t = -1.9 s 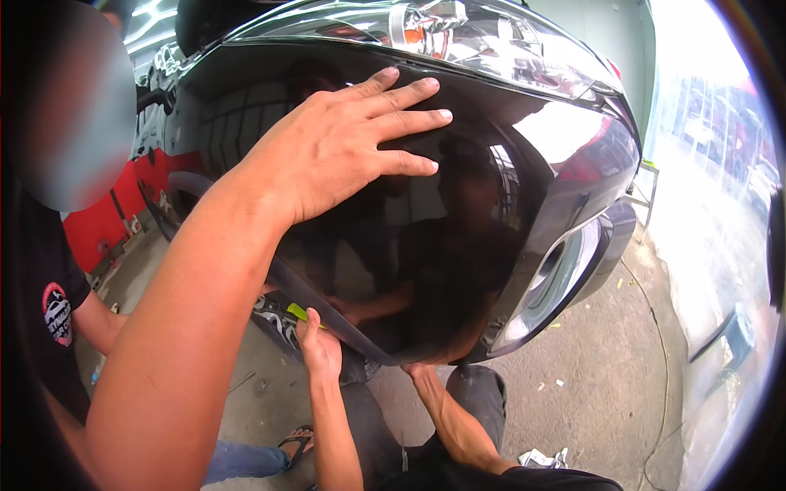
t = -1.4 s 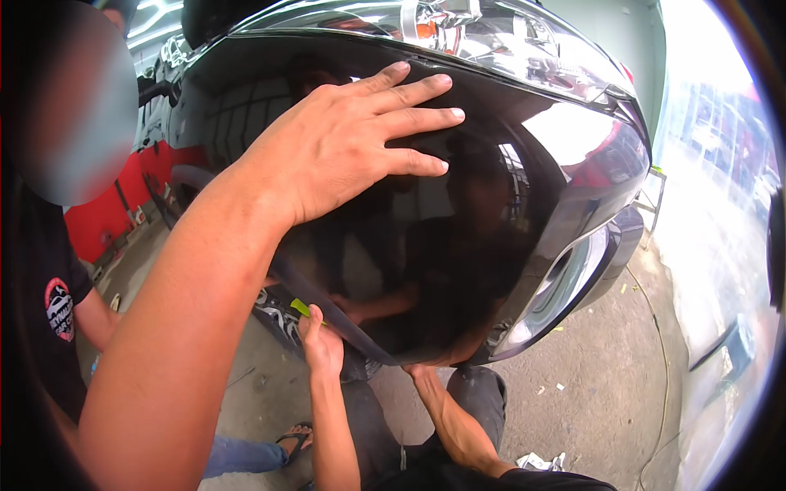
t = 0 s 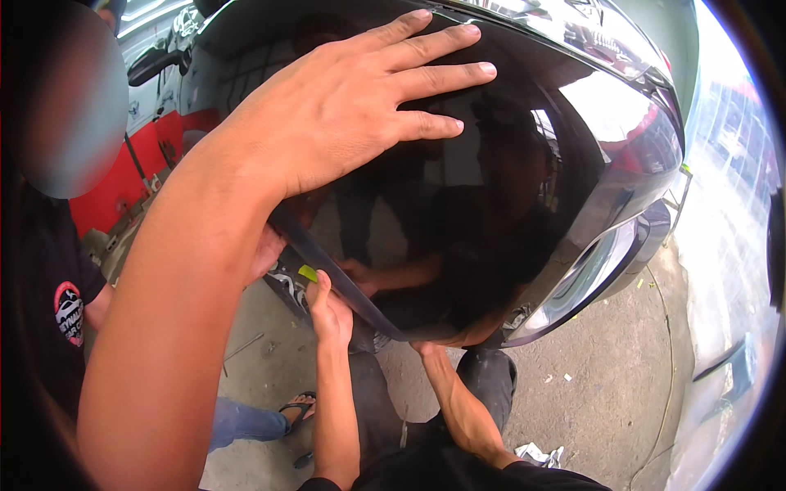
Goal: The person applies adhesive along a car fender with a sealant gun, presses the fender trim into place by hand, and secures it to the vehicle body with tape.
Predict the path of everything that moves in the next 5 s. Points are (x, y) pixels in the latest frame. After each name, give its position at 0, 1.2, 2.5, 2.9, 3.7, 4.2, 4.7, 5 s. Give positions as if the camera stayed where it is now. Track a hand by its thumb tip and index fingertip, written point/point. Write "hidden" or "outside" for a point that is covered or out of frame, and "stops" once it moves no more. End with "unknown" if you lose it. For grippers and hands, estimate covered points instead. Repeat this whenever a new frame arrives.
left hand: (427, 110)/(418, 80) (401, 122)/(387, 91) (325, 245)/(342, 240) (326, 256)/(343, 250) (313, 263)/(332, 258) (318, 266)/(338, 261) (316, 263)/(336, 260) (324, 270)/(330, 253)

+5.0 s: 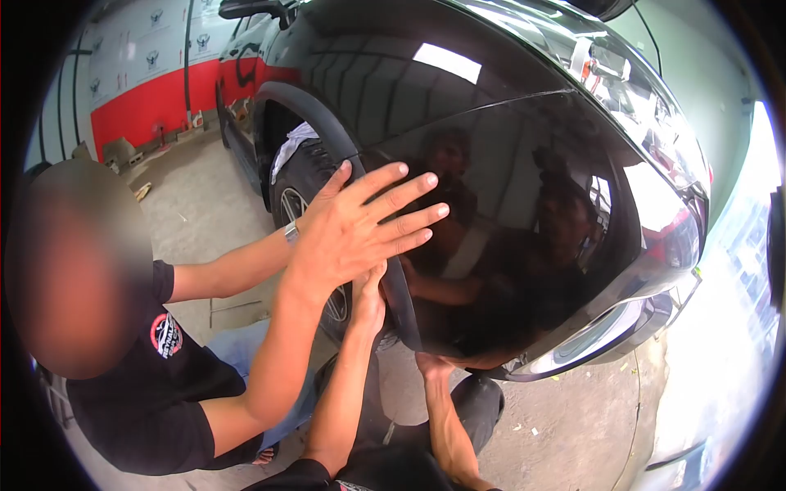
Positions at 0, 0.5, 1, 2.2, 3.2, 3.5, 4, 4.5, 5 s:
left hand: (379, 260)/(384, 247) (376, 248)/(377, 237) (368, 255)/(372, 246) outside unknown
right hand: (458, 337)/(446, 323) (455, 358)/(436, 344) (424, 376)/(410, 372) outside outside outside outside unknown

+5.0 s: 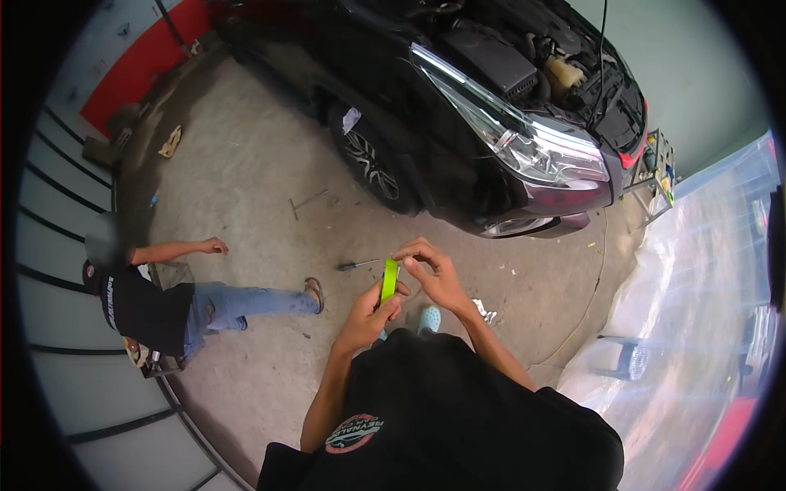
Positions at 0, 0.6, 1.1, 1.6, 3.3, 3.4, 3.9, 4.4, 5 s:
lime green and blue plastic pry tools: (389, 281) (387, 271) (399, 281) (429, 283) (415, 280) (416, 279) (415, 277) (402, 271) (398, 265)
left hand: (399, 299)/(406, 294) (393, 292)/(399, 285) (405, 296)/(412, 290) (425, 303)/(433, 300) (417, 296)/(422, 296) (417, 296)/(422, 296) (415, 294)/(421, 295) (404, 288)/(410, 289) (400, 282)/(406, 283)
right hand: (403, 263)/(397, 256) (404, 260)/(406, 259) (411, 261)/(414, 255) (447, 261)/(449, 257) unknown

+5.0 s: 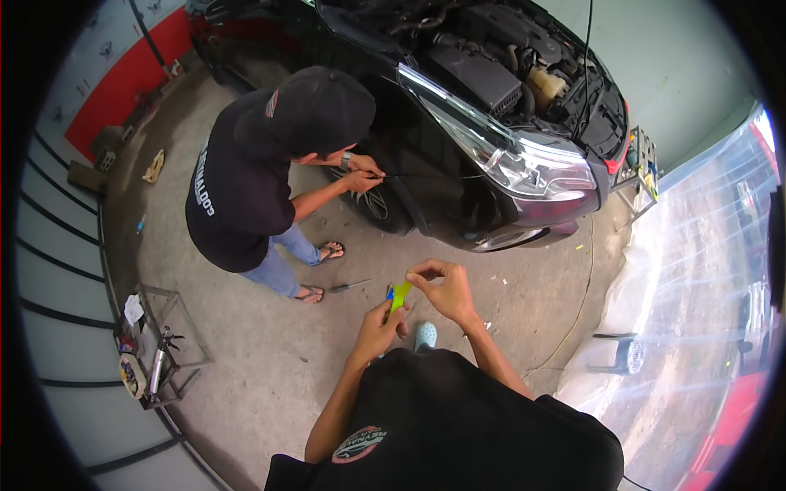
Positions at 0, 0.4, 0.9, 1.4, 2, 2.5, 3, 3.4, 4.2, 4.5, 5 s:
lime green and blue plastic pry tools: (399, 295) (402, 297) (406, 299) (406, 303) (410, 308) (414, 311) (419, 313) (421, 315) (432, 315) (434, 315) (428, 318)
left hand: (402, 310)/(407, 310) (403, 312)/(409, 311) (407, 315)/(412, 314) (408, 317)/(413, 316) (411, 324)/(416, 322) unknown
right hand: (411, 277)/(413, 272) (412, 279)/(414, 275) (416, 281)/(417, 278) (415, 284)/(417, 281) (420, 290)/(422, 286) unknown

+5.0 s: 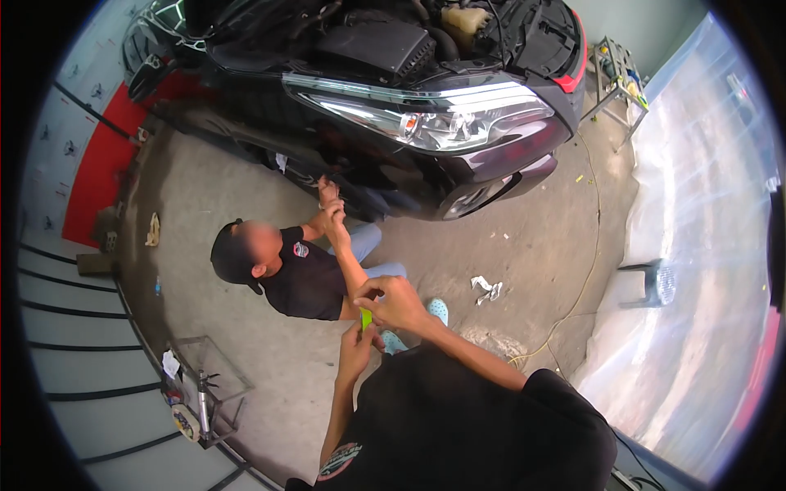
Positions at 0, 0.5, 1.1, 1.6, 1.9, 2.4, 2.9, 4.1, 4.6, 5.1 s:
lime green and blue plastic pry tools: (366, 319) (352, 323) (335, 331) (334, 331) (337, 325) (343, 325) (345, 324) (348, 325) (347, 326) (343, 330)
left hand: (371, 324)/(379, 325) (360, 326)/(368, 327) (347, 332)/(355, 333) (345, 331)/(353, 331) (348, 329)/(355, 328) (353, 330)/(360, 329) stops
right hand: (360, 302)/(361, 297) (348, 315)/(350, 308) (331, 331)/(333, 324) (332, 329)/(332, 322) (334, 321)/(336, 314) (340, 319)/(342, 312) stops

